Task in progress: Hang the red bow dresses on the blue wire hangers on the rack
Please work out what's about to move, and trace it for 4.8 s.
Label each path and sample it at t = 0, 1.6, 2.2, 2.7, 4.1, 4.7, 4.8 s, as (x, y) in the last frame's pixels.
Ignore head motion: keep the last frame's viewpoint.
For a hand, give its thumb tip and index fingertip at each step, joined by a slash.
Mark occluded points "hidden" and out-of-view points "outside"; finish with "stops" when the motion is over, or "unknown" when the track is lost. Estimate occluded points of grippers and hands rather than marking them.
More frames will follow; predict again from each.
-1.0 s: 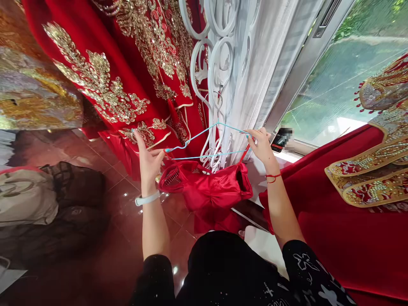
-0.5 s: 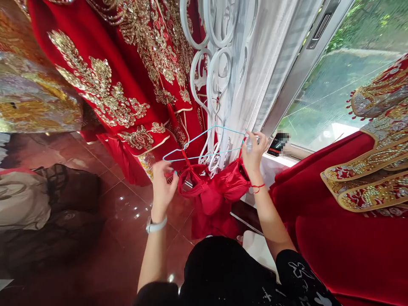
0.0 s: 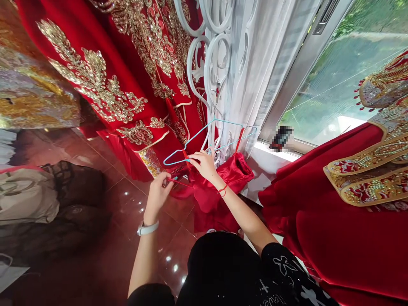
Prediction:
red satin bow dress: (215, 191) (215, 186) (211, 184) (210, 185) (211, 185) stops
left hand: (172, 182)/(171, 182) (187, 150)/(186, 153) (187, 147)/(184, 151) (189, 147)/(189, 150) (183, 147)/(185, 143) (187, 143)/(188, 141) (188, 141)/(186, 136)
right hand: (188, 159)/(185, 160) (266, 170)/(262, 174) (264, 142)/(265, 141) (255, 145)/(256, 145) (186, 150)/(182, 148) (264, 158)/(264, 153) (266, 157)/(265, 156)

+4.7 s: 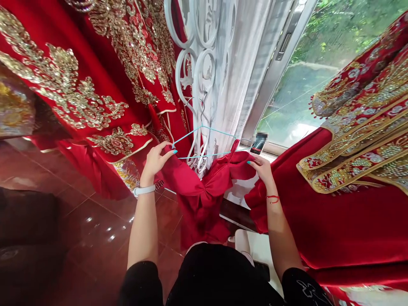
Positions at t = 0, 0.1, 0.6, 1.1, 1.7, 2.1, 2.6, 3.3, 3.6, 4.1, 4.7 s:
red satin bow dress: (204, 191) (204, 190) (209, 187) (211, 188) (212, 192) (209, 194) (201, 193) (201, 193) (204, 192) (202, 198) (207, 197)
left hand: (175, 150)/(175, 148) (176, 147)/(173, 142) (236, 158)/(235, 147) (235, 156)/(233, 148) (230, 153)/(231, 144) (228, 159)/(231, 153) (165, 150)/(160, 139) (151, 146)/(150, 140) (146, 160)/(148, 151) (156, 174)/(157, 169) (159, 187)/(159, 182)
right hand: (249, 161)/(248, 156) (251, 159)/(250, 158) (253, 163)/(251, 162) (259, 146)/(256, 146) (241, 140)/(238, 143) (253, 158)/(248, 155) (229, 146)/(229, 138) (240, 142)/(232, 136) (249, 156)/(240, 154) (245, 163)/(245, 168) (253, 148)/(254, 145)

